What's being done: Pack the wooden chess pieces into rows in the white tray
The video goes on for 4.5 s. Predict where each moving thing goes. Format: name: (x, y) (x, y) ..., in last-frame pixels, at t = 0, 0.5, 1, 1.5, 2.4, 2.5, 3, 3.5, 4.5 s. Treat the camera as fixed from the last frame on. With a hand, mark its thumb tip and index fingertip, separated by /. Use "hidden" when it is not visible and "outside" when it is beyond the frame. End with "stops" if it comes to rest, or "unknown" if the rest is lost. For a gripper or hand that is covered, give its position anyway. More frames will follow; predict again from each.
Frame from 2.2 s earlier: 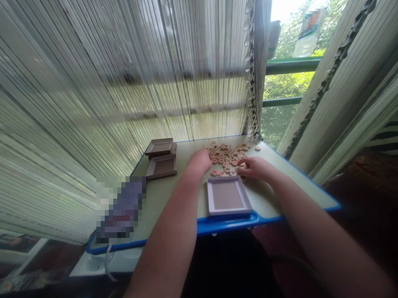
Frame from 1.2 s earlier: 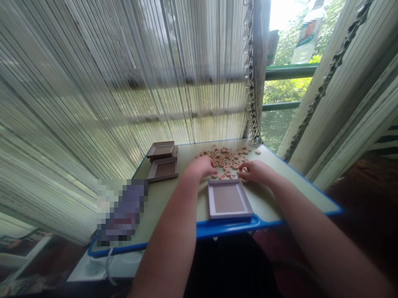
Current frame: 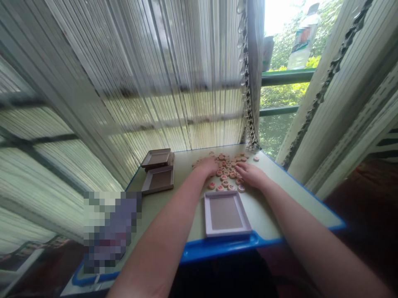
left hand: (221, 162)/(218, 160) (229, 165)/(231, 166) (232, 164)/(233, 165) (229, 164)/(232, 165) (229, 163)/(232, 165) (229, 164)/(232, 165) (228, 166)/(232, 166) (227, 165)/(230, 165) (232, 160)/(231, 153)
right hand: (236, 166)/(235, 167) (240, 168)/(237, 168) (234, 167)/(235, 168) (237, 165)/(235, 166) (238, 173)/(242, 176) (238, 173)/(242, 175) (240, 168)/(238, 167) (240, 168)/(244, 167) (237, 157)/(235, 155)

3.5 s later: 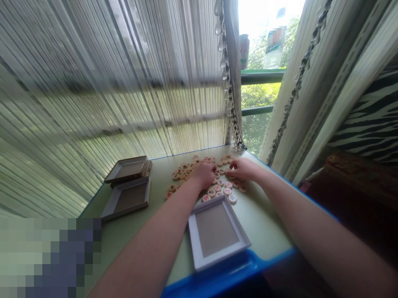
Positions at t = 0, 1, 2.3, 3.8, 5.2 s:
left hand: (213, 170)/(217, 170) (218, 164)/(216, 157) (214, 167)/(218, 167) stops
right hand: (227, 172)/(231, 171) (223, 160)/(221, 159) (237, 167)/(228, 159) (229, 175)/(228, 173) (225, 171)/(227, 171)

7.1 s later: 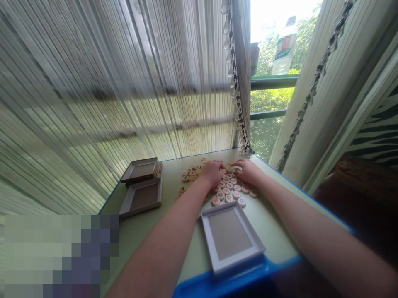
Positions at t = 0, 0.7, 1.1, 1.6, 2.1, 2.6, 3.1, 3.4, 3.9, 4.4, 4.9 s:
left hand: (221, 169)/(223, 169) (223, 173)/(223, 174) (224, 172)/(226, 173) (223, 172)/(225, 173) (223, 171)/(225, 173) (224, 172)/(225, 173) (224, 171)/(225, 172) (222, 171)/(227, 173) (215, 169)/(221, 167) (210, 166)/(214, 165) (215, 165)/(221, 164)

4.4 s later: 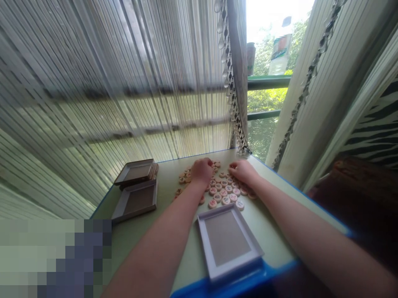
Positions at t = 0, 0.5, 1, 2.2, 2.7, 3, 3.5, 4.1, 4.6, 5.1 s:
pile of round wooden chess pieces: (220, 185) (220, 185) (211, 188) (215, 183) stops
left hand: (208, 167)/(212, 166) (213, 167)/(219, 164) (206, 174)/(207, 171) (209, 174)/(208, 173) (207, 180)/(205, 175) (210, 174)/(210, 172) (208, 172)/(206, 171) (207, 175)/(209, 175) (208, 172)/(210, 169) (210, 169)/(209, 171)
right hand: (230, 169)/(230, 168) (230, 169)/(227, 169) (217, 181)/(217, 180) (219, 174)/(219, 175) (225, 171)/(223, 172) (226, 173)/(222, 175) (228, 168)/(224, 169) (227, 165)/(222, 165) (225, 167)/(222, 168) (218, 166)/(220, 168)

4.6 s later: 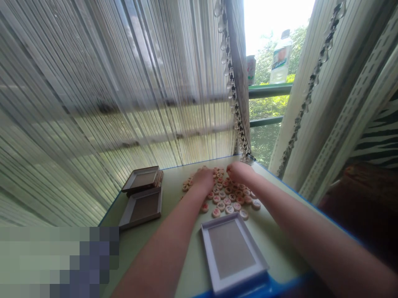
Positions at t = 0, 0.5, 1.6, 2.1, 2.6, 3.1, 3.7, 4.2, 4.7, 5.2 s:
round wooden chess piece: hidden hidden hidden hidden (237, 167) (238, 163) (222, 164) stops
left hand: (211, 179)/(214, 175) (213, 176)/(213, 177) (217, 181)/(211, 181) (214, 174)/(214, 175) (212, 176)/(213, 174) (212, 174)/(213, 173) (224, 168)/(223, 165) stops
right hand: (229, 174)/(226, 174) (221, 173)/(223, 174) (233, 170)/(235, 172) (239, 171)/(236, 169) (236, 171)/(235, 166) (236, 166)/(236, 163) (223, 166)/(223, 159) (230, 168)/(221, 162) (223, 169)/(218, 164) (222, 172)/(217, 163)

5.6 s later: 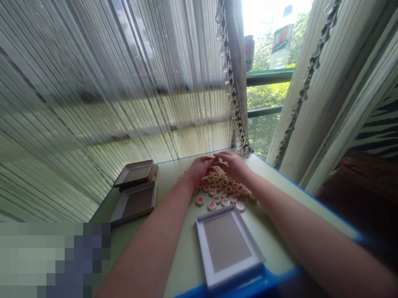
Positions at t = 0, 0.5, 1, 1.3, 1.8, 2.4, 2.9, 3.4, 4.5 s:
left hand: (218, 159)/(218, 161) (220, 161)/(219, 160) (208, 164)/(210, 162) (209, 171)/(211, 172) (208, 170)/(209, 169) (210, 169)/(213, 167) (202, 169)/(204, 168) (202, 169)/(203, 170) (210, 165)/(209, 163)
right hand: (219, 163)/(212, 158) (219, 164)/(215, 160) (223, 168)/(224, 166) (224, 166)/(222, 166) (225, 166)/(224, 167) (218, 168)/(216, 160) (220, 169)/(221, 169) (221, 168)/(221, 167) (223, 167)/(220, 163)

